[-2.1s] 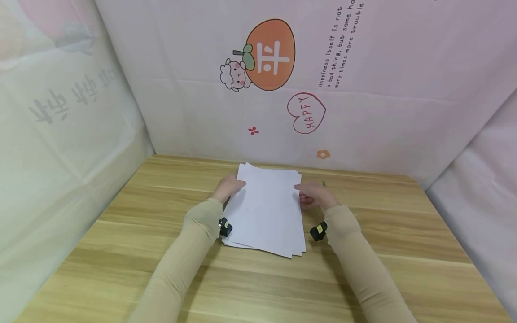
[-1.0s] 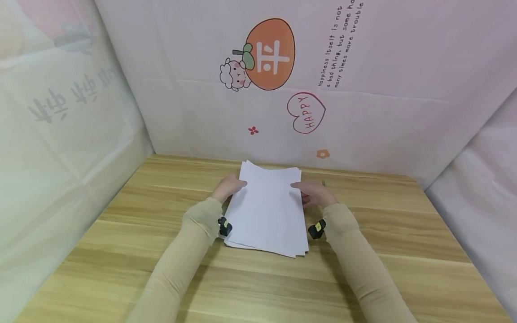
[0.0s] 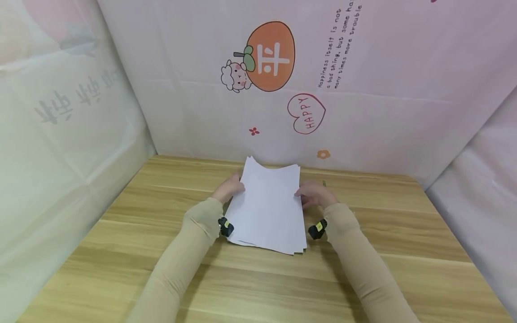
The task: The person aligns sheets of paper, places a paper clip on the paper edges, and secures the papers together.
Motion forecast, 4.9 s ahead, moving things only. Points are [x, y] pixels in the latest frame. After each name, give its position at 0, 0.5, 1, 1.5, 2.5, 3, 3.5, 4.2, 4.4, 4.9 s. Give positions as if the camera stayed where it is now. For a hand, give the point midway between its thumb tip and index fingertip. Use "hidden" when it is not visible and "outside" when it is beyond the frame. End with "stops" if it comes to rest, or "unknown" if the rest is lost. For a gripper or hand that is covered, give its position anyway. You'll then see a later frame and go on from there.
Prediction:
stack of white paper sheets: [267, 205] [267, 205] [268, 202] [269, 198] [271, 188] [272, 182] [274, 175] [276, 168] stops
left hand: [246, 184] [246, 184] [245, 183] [244, 182] [245, 175] [244, 170] [246, 164] [248, 161] stops
right hand: [300, 194] [300, 193] [300, 194] [302, 191] [307, 180] [309, 174] [311, 171] [315, 163] [314, 163] [316, 159]

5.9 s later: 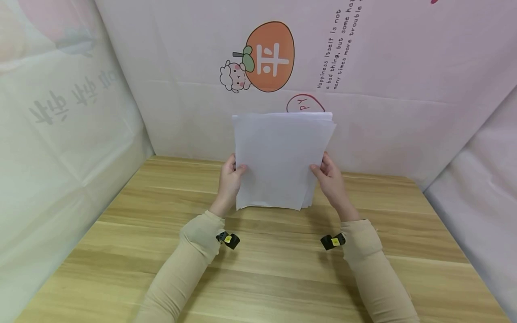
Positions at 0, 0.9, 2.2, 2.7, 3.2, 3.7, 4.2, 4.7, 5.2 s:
left hand: [251, 160] [250, 162] [250, 162] [251, 164] [252, 168] [252, 170] [253, 173] stops
right hand: [318, 157] [315, 159] [314, 161] [313, 161] [311, 164] stops

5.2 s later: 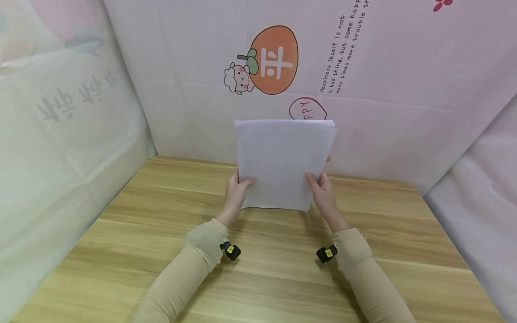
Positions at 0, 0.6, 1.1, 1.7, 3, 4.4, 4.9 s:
left hand: [257, 173] [256, 175] [255, 175] [253, 178] [250, 182] [247, 188] [248, 189]
right hand: [312, 169] [313, 166] [315, 166] [308, 177] [308, 185] [307, 192] [308, 190]

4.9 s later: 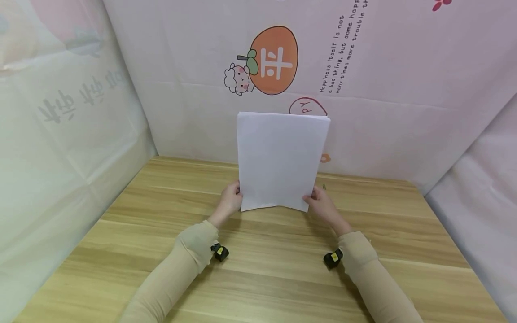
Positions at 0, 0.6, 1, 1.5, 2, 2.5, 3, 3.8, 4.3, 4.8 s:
left hand: [248, 189] [251, 184] [253, 175] [253, 170] [253, 170] [251, 169] [252, 164] [252, 160] stops
right hand: [308, 190] [306, 189] [306, 183] [308, 175] [310, 174] [309, 174] [312, 168] [317, 163] [318, 161] [319, 158]

